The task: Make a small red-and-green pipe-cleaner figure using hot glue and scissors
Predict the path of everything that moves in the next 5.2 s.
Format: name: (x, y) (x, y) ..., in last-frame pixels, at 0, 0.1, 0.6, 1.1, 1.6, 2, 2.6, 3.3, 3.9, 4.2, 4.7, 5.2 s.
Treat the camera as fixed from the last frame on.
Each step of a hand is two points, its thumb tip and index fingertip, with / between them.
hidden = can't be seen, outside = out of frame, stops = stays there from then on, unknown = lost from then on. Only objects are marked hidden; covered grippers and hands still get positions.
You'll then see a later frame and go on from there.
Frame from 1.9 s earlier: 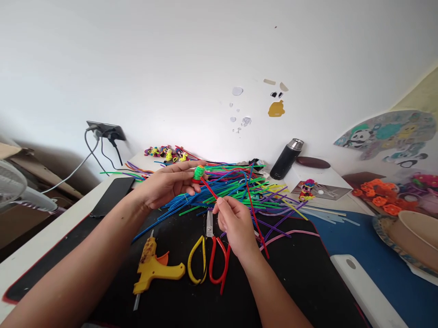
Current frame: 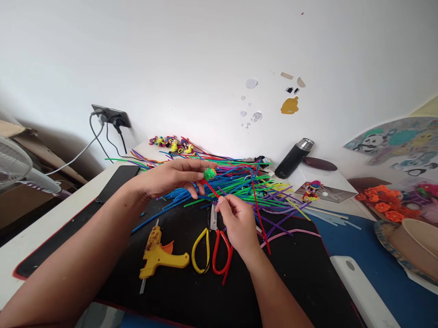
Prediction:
red-and-green pipe-cleaner figure: (208, 176) (208, 176) (209, 177) (209, 176) (216, 183) (214, 180) (218, 188) (220, 188) (219, 188) (221, 190) (225, 189) (230, 188)
left hand: (208, 179)/(219, 169) (207, 179)/(219, 169) (206, 179)/(218, 170) (209, 178)/(218, 170) (217, 187)/(225, 178) (214, 182)/(222, 173) (217, 190)/(226, 182) (220, 191)/(228, 182) (219, 191)/(227, 181) (220, 192)/(227, 182) (222, 190)/(232, 178) (227, 190)/(233, 176)
right hand: (219, 198)/(219, 214) (219, 197)/(219, 215) (219, 197)/(218, 215) (220, 194)/(214, 205) (223, 191)/(218, 204) (224, 191)/(215, 202) (222, 192)/(219, 204) (219, 194)/(218, 205) (218, 194)/(218, 206) (218, 193)/(219, 207) (225, 192)/(221, 208) (233, 190)/(226, 207)

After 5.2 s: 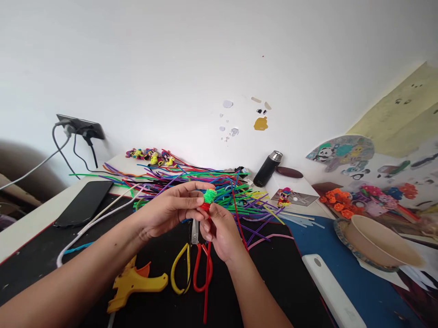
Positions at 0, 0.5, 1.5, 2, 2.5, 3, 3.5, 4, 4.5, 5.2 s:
right hand: (211, 201)/(206, 219) (216, 202)/(209, 221) (206, 202)/(210, 221) (214, 196)/(206, 215) (211, 195)/(207, 216) (213, 192)/(208, 215) (211, 194)/(210, 215) (213, 193)/(208, 214) (213, 192)/(207, 214) (211, 195)/(208, 219)

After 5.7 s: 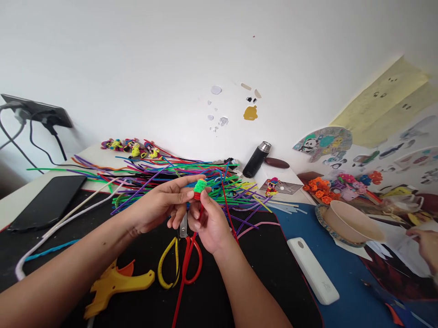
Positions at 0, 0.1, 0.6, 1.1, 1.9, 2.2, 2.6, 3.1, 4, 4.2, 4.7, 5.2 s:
red-and-green pipe-cleaner figure: (199, 190) (200, 189) (200, 190) (199, 191) (187, 195) (183, 192) (183, 194) (182, 195) (198, 192) (197, 192) (192, 193) (189, 195)
left hand: (198, 191)/(206, 180) (199, 191)/(204, 175) (197, 194)/(206, 178) (194, 195)/(206, 186) (189, 206)/(198, 189) (184, 201)/(190, 184) (183, 204)/(190, 187) (182, 206)/(192, 188) (193, 201)/(203, 182) (195, 200)/(203, 185) (192, 204)/(200, 179) (189, 205)/(198, 189)
right hand: (201, 188)/(195, 205) (202, 189)/(197, 208) (203, 187)/(198, 214) (201, 189)/(192, 209) (190, 196)/(189, 214) (190, 197)/(187, 212) (191, 197)/(190, 213) (190, 196)/(189, 213) (204, 191)/(187, 208) (204, 191)/(191, 205) (197, 195)/(195, 212) (192, 196)/(191, 212)

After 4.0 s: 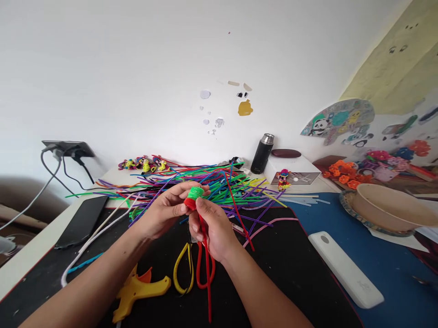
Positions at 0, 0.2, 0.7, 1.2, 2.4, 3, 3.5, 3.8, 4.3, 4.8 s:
red-and-green pipe-cleaner figure: (194, 197) (194, 197) (189, 198) (187, 200) (184, 195) (196, 193) (187, 201) (179, 208) stops
left hand: (189, 207)/(199, 187) (192, 205)/(201, 189) (190, 209)/(197, 184) (189, 210)/(195, 194) (184, 206)/(188, 188) (191, 199)/(199, 188) (182, 217)/(192, 185) (179, 218)/(193, 199) (178, 212)/(187, 196) (175, 213)/(187, 200)
right hand: (197, 196)/(187, 214) (198, 195)/(191, 210) (192, 200)/(196, 217) (187, 202)/(192, 217) (189, 200)/(189, 215) (196, 196)/(195, 216) (186, 204)/(185, 216) (177, 211)/(181, 226) (178, 209)/(182, 222) (183, 205)/(185, 217)

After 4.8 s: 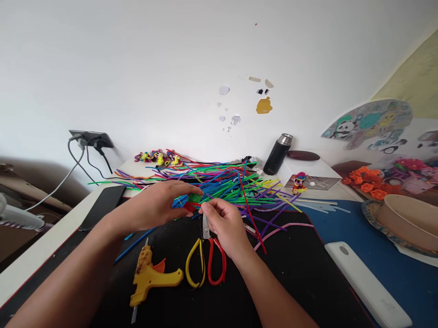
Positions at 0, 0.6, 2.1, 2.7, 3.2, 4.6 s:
red-and-green pipe-cleaner figure: (193, 202) (193, 200) (192, 201) (199, 200) (210, 199) (218, 199)
left hand: (192, 209)/(202, 196) (196, 208)/(202, 193) (194, 212)/(200, 196) (199, 214)/(207, 194) (205, 212)/(216, 194) (220, 206)/(209, 202)
right hand: (201, 202)/(200, 213) (200, 202)/(199, 214) (196, 205)/(195, 219) (202, 204)/(201, 215) (210, 202)/(201, 211) (223, 200)/(209, 210)

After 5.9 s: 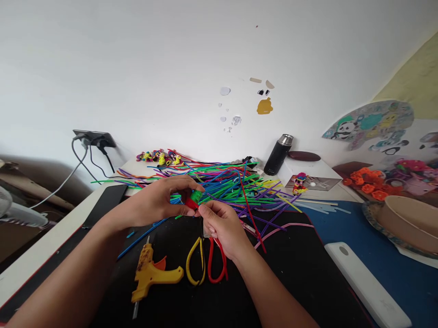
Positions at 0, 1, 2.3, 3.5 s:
red-and-green pipe-cleaner figure: (194, 200) (195, 199) (211, 195) (208, 199)
left hand: (196, 210)/(202, 194) (195, 211)/(203, 193) (206, 205)/(216, 186) (210, 205)/(213, 197)
right hand: (199, 204)/(201, 217) (201, 202)/(200, 216) (213, 197)/(213, 213) (217, 193)/(215, 215)

